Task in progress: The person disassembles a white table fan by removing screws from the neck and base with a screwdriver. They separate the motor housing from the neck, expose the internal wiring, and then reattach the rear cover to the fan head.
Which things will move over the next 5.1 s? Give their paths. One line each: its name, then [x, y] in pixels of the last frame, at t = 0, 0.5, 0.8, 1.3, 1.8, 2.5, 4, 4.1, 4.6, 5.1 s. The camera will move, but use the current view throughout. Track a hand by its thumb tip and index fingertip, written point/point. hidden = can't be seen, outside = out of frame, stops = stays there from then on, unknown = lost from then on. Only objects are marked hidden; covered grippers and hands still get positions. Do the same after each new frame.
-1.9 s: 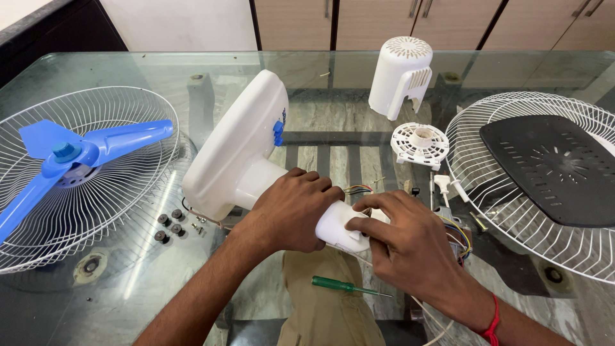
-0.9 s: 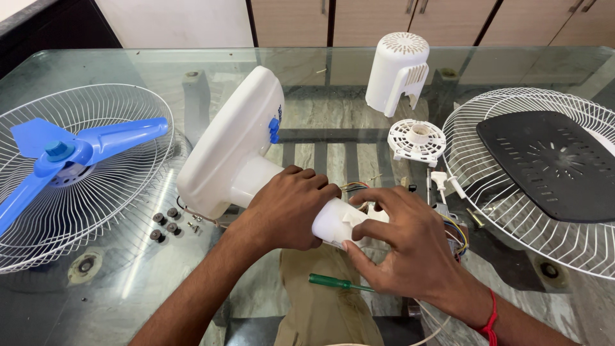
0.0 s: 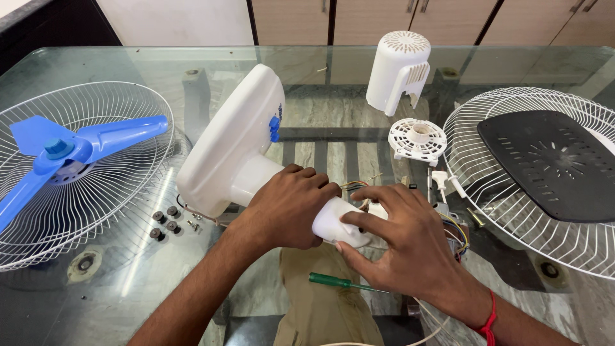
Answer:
white wing knob screw: [355, 221] [354, 222] [357, 223] [356, 222] [356, 221] [357, 223] [369, 211] [374, 206] [396, 186] [462, 182]
right hand: [343, 250]/[348, 223] [352, 240]/[368, 236] [351, 236]/[362, 216] [346, 249]/[349, 224] [351, 235]/[364, 221] [350, 242]/[364, 237] [366, 224]/[359, 197] [372, 217]/[367, 189] [394, 198]/[393, 166] [471, 186]/[469, 169]

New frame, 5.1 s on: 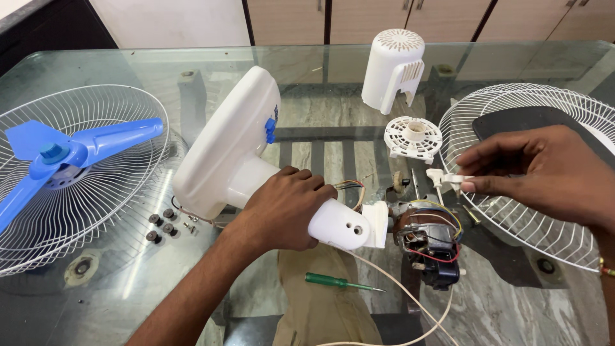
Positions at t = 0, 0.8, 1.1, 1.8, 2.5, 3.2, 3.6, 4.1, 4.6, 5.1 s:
white fan base with neck: [241, 161] [242, 159] [243, 159] [243, 159] [243, 160] [242, 159] [225, 148] [219, 137] [228, 123] [219, 110]
white wing knob screw: [455, 180] [489, 230] [491, 239] stops
left hand: [308, 239]/[326, 200] [309, 238]/[325, 200] [310, 238]/[326, 201] [310, 238]/[326, 201] [311, 237]/[327, 199] [311, 237]/[320, 201] [301, 230]/[306, 193] [294, 213]/[304, 178] [279, 199]/[302, 174] [259, 171]/[282, 147]
right hand: [465, 183]/[463, 166] [501, 230]/[494, 221] [500, 238]/[495, 230] [473, 218]/[479, 204] [376, 263]/[367, 196] [371, 252]/[364, 201] stops

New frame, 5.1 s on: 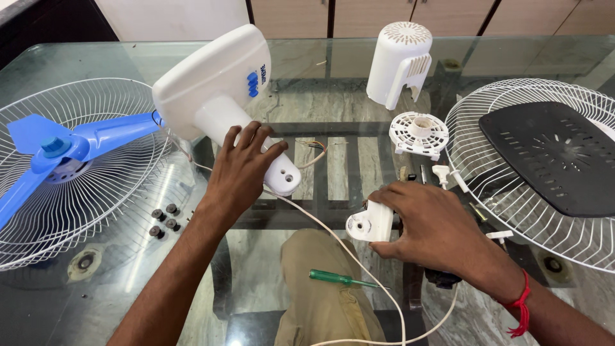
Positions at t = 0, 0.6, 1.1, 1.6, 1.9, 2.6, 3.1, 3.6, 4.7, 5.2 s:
fan motor with white bracket: [425, 233] [425, 232] [423, 233] [422, 233] [422, 232] [420, 231] [419, 231] [420, 230] [433, 199] [441, 223]
left hand: [260, 166]/[284, 142] [259, 183]/[287, 148] [322, 246]/[351, 201] [350, 244]/[363, 207] [348, 247]/[360, 205] [349, 253]/[358, 207] [357, 259]/[363, 205] [360, 256]/[362, 204] [361, 245]/[364, 204] [358, 202]/[346, 189]
right hand: [374, 248]/[372, 196] [373, 249]/[369, 198] [372, 253]/[368, 199] [371, 256]/[365, 199] [390, 207]/[395, 170] [439, 198]/[456, 191] [440, 196]/[429, 185] [434, 193]/[430, 182] [448, 160]/[452, 151] [450, 148]/[450, 139]

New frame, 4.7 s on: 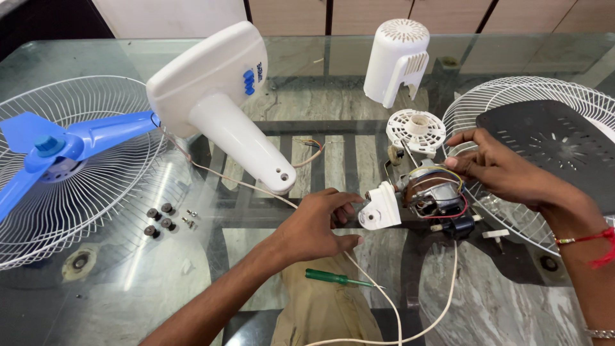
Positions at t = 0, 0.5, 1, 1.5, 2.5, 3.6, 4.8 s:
white fan base with neck: [213, 102] [213, 102] [213, 102] [213, 102] [213, 102] [211, 106] [214, 72]
fan motor with white bracket: [430, 198] [436, 223] stops
white power cord: [363, 271] [363, 271] [363, 271] [363, 271] [363, 271] [326, 239] [346, 259]
left hand: [358, 244]/[360, 203] [354, 200]/[342, 187] [418, 284]/[416, 216] [305, 182]/[312, 161] [389, 224]/[391, 159] [250, 148]/[249, 148] [285, 149]/[262, 128]
right hand: [446, 158]/[449, 149] [447, 146]/[447, 137] [366, 205]/[333, 192] [359, 226]/[344, 176] [359, 165]/[306, 164] [328, 246]/[332, 228] [349, 166]/[336, 138]

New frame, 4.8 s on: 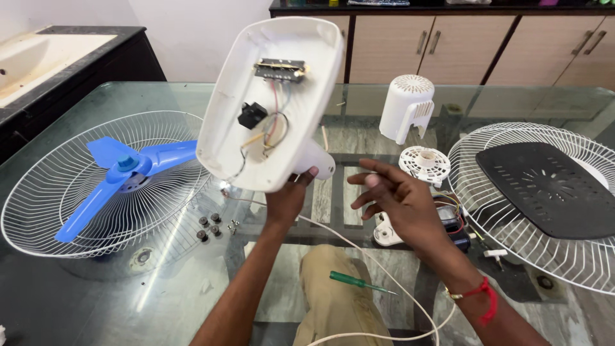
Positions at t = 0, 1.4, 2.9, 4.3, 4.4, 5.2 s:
white fan base with neck: [272, 111] [342, 128] [328, 121] stops
white power cord: [365, 253] [383, 247] [326, 200] [336, 233] [336, 234] [316, 221]
left hand: [315, 171]/[297, 153] [370, 244]/[370, 229] [289, 153]/[286, 142] stops
right hand: [370, 181]/[360, 161] [391, 161]/[379, 156] [334, 199]/[323, 209] [382, 179]/[380, 187] [380, 180]/[378, 189] [329, 210]/[324, 202]

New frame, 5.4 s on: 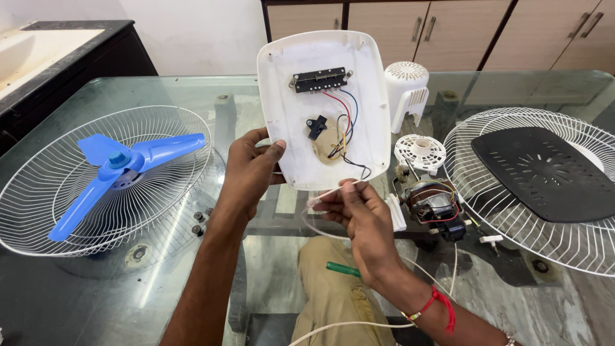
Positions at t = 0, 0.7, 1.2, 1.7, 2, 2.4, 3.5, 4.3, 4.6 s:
white fan base with neck: [324, 111] [322, 111] [330, 116] [337, 121] [337, 123] [345, 128] [334, 120] [324, 119] [325, 121]
white power cord: [312, 216] [351, 216] [356, 221] [399, 255] [361, 169] [348, 163] [342, 198] [386, 247] [386, 247]
left hand: [282, 141]/[281, 131] [280, 141]/[279, 131] [285, 144]/[285, 133] [288, 146]/[287, 135] [290, 147]/[289, 137] [296, 150]/[295, 139] [289, 146]/[287, 137] [279, 147]/[278, 141] [277, 148]/[279, 141]
right hand: [350, 185]/[336, 188] [365, 175]/[361, 177] [354, 191]/[355, 165] [372, 185]/[366, 164] [371, 182]/[357, 158] [364, 184]/[349, 162] [346, 206]/[338, 190] [367, 174]/[368, 149] [421, 149]/[426, 132]

